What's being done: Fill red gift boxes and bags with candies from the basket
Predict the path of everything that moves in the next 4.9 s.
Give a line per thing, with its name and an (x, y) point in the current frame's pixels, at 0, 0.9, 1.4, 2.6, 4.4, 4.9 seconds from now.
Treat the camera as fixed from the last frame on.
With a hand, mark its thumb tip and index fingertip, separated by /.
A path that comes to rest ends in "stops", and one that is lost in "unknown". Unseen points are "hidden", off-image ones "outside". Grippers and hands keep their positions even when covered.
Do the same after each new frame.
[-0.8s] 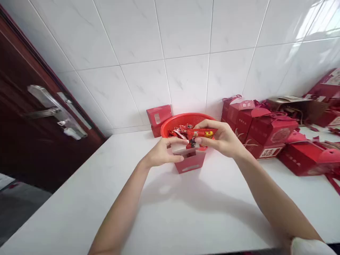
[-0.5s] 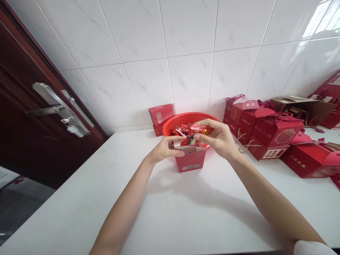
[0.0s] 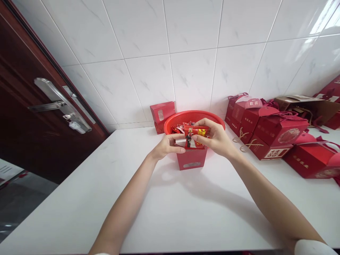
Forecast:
red gift bag with window: (191, 155) (199, 165) (206, 172) (203, 175) (200, 182) (198, 179)
red and yellow snack packet: (195, 137) (214, 122) (213, 124) (200, 149) hidden hidden
left hand: (188, 151)/(194, 137) (187, 144)/(191, 137) (191, 146)/(195, 140) (197, 153)/(203, 146) (193, 157)/(206, 152) (194, 156)/(207, 146)
right hand: (192, 136)/(196, 130) (211, 118)/(215, 113) (212, 115)/(212, 115) (195, 147)/(197, 149) unknown

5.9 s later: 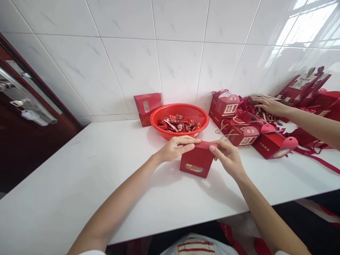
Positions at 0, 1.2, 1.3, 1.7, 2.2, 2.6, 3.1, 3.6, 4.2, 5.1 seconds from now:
red gift bag with window: (197, 159) (198, 158) (199, 158) (243, 151) (265, 145) (266, 141) stops
red gift bag with window: (148, 104) (148, 104) (148, 104) (148, 104) (148, 104) (148, 104) (154, 101) (145, 102) (205, 141) (189, 157)
left hand: (194, 147)/(201, 142) (197, 144)/(198, 135) (197, 145)/(198, 138) (191, 141)/(191, 135) (189, 142)/(190, 142) (189, 144)/(191, 143) (155, 100)/(152, 93) (147, 102)/(135, 92) (197, 147)/(187, 129) (188, 132)/(188, 138)
right hand: (209, 145)/(207, 148) (211, 145)/(207, 147) (211, 146)/(207, 148) (259, 147)/(258, 146) (282, 139)/(282, 139) (266, 138)/(265, 137) (212, 159)/(208, 163) (209, 159)/(206, 164) (229, 127)/(223, 127) (206, 146)/(199, 153)

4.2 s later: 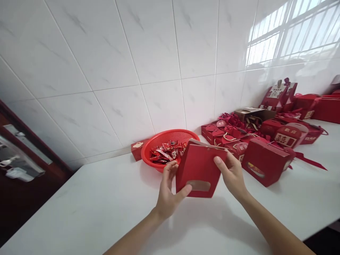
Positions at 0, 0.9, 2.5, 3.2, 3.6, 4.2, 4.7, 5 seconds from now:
red gift bag with window: (199, 170) (183, 193) (184, 197) stops
pair of dark red candy packets: hidden hidden hidden (203, 158) (206, 161) (211, 164) (207, 166) (207, 166)
left hand: (188, 183)/(176, 162) (177, 166)/(179, 172) unknown
right hand: (214, 156)/(210, 154) (197, 181)/(193, 189) (203, 170)/(200, 177) (211, 158)/(209, 166) (208, 160)/(206, 164) (209, 159)/(205, 160) (205, 164)/(204, 168) (204, 165)/(204, 168)

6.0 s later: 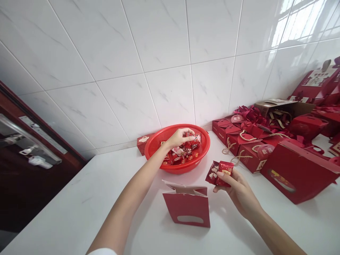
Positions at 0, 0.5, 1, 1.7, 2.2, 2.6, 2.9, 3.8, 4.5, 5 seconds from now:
red gift bag with window: (188, 206) (188, 206) (188, 206) (190, 203) (192, 203) (193, 203) (193, 201) (191, 194) (191, 190) (192, 193)
pair of dark red candy packets: (220, 174) (229, 175) (217, 178) (208, 172) (189, 170) (190, 173) (188, 175) hidden hidden hidden
red candy packet with black lettering: (193, 139) (196, 160) (187, 171) (183, 180) hidden hidden hidden hidden hidden hidden
left hand: (195, 139)/(194, 136) (196, 164)/(193, 147) (179, 171)/(179, 149) (180, 196)/(187, 176) (180, 199)/(186, 176) (180, 199)/(186, 174) (181, 197)/(188, 175) (179, 184)/(182, 157) (177, 178)/(180, 170) (177, 178)/(182, 164)
right hand: (218, 171)/(216, 173) (222, 177)/(215, 167) (210, 177)/(213, 180) (200, 185)/(195, 171) (183, 182)/(174, 170) (184, 183)/(176, 182) (180, 184)/(177, 181) (196, 177)/(192, 159) (194, 164)/(197, 167) (195, 173)/(203, 175)

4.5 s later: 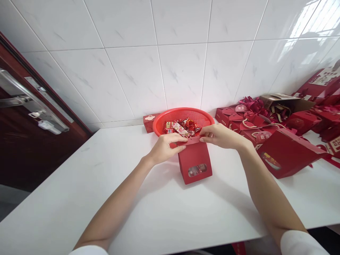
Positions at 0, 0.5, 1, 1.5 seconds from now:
red gift bag with window: (194, 161) (196, 162) (267, 155) (273, 158)
right hand: (201, 139)/(203, 142) (203, 144)/(208, 147) (286, 151)/(290, 155) (296, 153)/(299, 155)

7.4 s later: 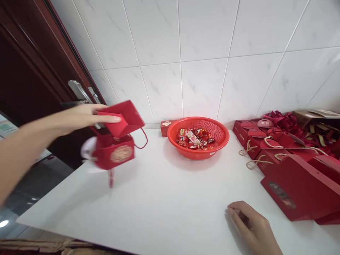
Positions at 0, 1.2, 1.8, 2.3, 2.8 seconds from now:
left hand: (129, 118)/(124, 116) (192, 166)/(191, 160) (199, 176)/(203, 165) (187, 166)/(195, 160) (179, 166)/(194, 165)
right hand: (230, 208)/(230, 216) (206, 154)/(200, 150) (204, 159)/(204, 163) (202, 166)/(203, 169) (213, 165)/(210, 159)

